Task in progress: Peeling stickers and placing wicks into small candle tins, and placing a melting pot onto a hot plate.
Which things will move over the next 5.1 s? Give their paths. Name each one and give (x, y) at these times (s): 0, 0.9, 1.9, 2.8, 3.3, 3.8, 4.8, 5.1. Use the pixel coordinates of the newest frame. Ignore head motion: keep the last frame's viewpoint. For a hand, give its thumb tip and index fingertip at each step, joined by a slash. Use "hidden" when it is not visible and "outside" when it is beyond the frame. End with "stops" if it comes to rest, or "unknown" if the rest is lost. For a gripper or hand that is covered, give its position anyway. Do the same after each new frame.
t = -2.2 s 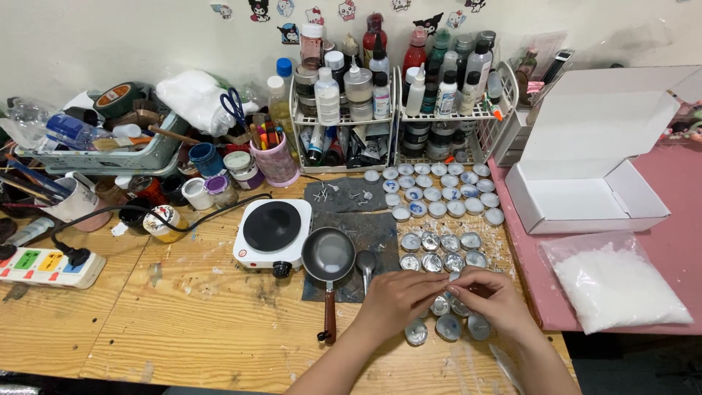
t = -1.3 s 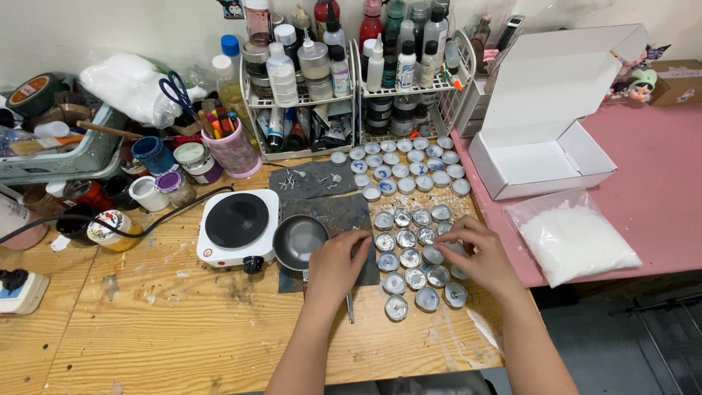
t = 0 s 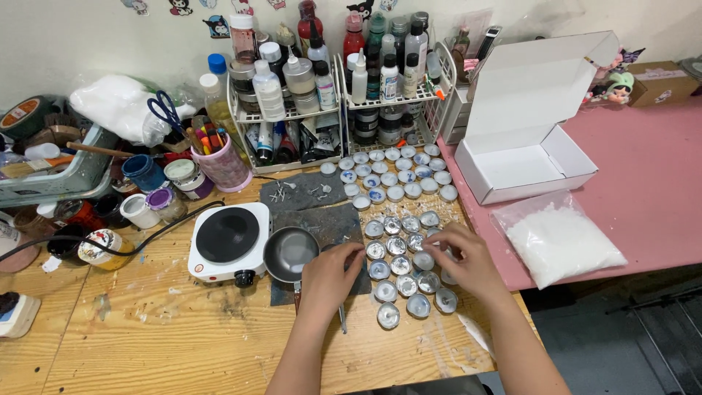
small pan with wooden handle: (292, 256) (292, 256) (292, 256) (292, 241) (261, 240) (215, 235) stops
metal spoon: (342, 318) (342, 318) (342, 318) (330, 271) (331, 266) (323, 258) (325, 242) (328, 241)
left hand: (362, 256)/(361, 250) (409, 312)/(396, 316) (311, 331)/(295, 327) (293, 317)/(285, 311) (257, 319)/(255, 314) (202, 298)/(199, 297) (200, 283)/(190, 279) (208, 292)/(171, 278)
right hand: (424, 257)/(424, 250) (485, 239)/(485, 258) (353, 359)/(349, 339) (334, 328)/(342, 312) (334, 319)/(338, 293) (329, 284)/(338, 270) (331, 239)/(331, 233) (333, 238)/(334, 234)

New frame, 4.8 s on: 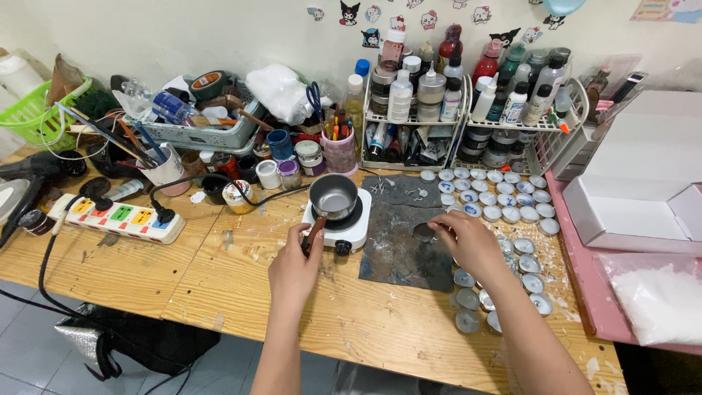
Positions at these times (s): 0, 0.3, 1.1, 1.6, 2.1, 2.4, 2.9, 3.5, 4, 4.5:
small pan with wooden handle: (332, 200) (333, 200) (331, 201) (375, 217) (394, 229) (392, 231) (385, 236) stops
metal spoon: (428, 230) (429, 231) (427, 233) (428, 232) (435, 231) (433, 231) (433, 225) (432, 202) (394, 251) (390, 261)
left hand: (320, 234)/(308, 231) (323, 244)/(296, 225) (319, 242)/(307, 238) (363, 269)/(354, 264) (391, 274)/(380, 269) (404, 298)/(377, 265) (444, 292)/(420, 260) (443, 290)/(421, 260) (412, 331)/(411, 314) (375, 309)/(364, 289)
right hand: (432, 230)/(432, 226) (434, 230)/(433, 227) (433, 232)/(431, 227) (436, 232)/(434, 228) (446, 232)/(443, 227) (446, 234)/(443, 228) (446, 216)/(447, 214) (445, 183)/(444, 184) (413, 286)/(401, 265) (399, 304)/(387, 272)

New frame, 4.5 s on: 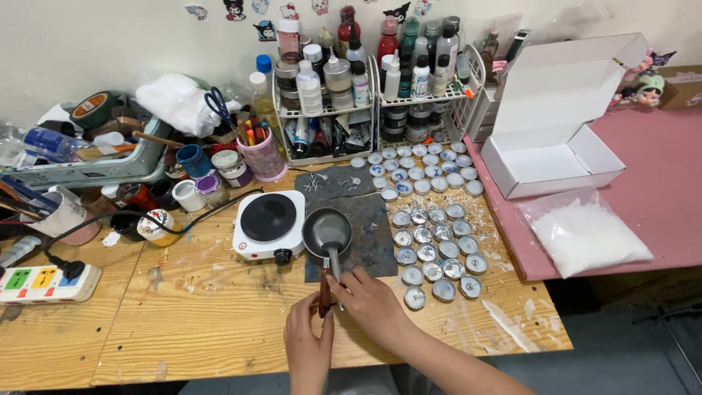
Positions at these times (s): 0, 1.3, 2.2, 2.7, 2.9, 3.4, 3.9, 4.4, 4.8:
left hand: (330, 313)/(315, 296) (422, 316)/(402, 289) (422, 306)/(406, 287) stops
right hand: (351, 302)/(331, 274) (451, 308)/(471, 281) (441, 302)/(454, 283) (472, 305)/(490, 281) (473, 307)/(493, 286) (469, 300)/(483, 280) (463, 304)/(477, 288) (482, 278)/(491, 258) (480, 278)/(488, 266)

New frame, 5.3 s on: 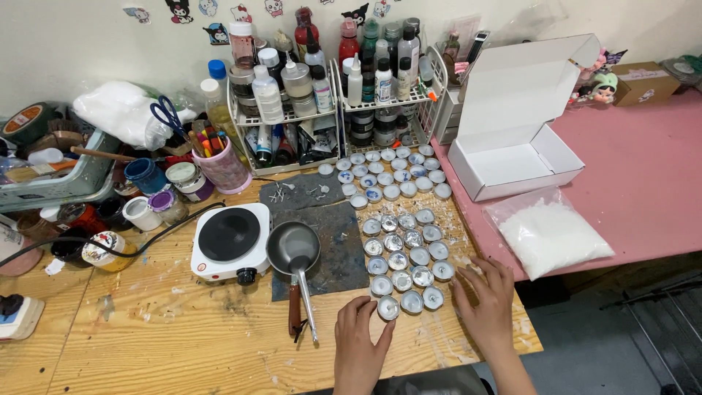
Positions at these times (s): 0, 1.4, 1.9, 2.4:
open white cardboard box: (517, 140) (566, 143) (572, 149) (527, 149)
left hand: (392, 324)/(374, 301) (396, 327)/(376, 302) (395, 330)/(378, 303) (381, 345)/(375, 326)
right hand: (456, 285)/(461, 270) (539, 197)/(553, 199) (537, 201)/(551, 202) (490, 206)/(502, 200)

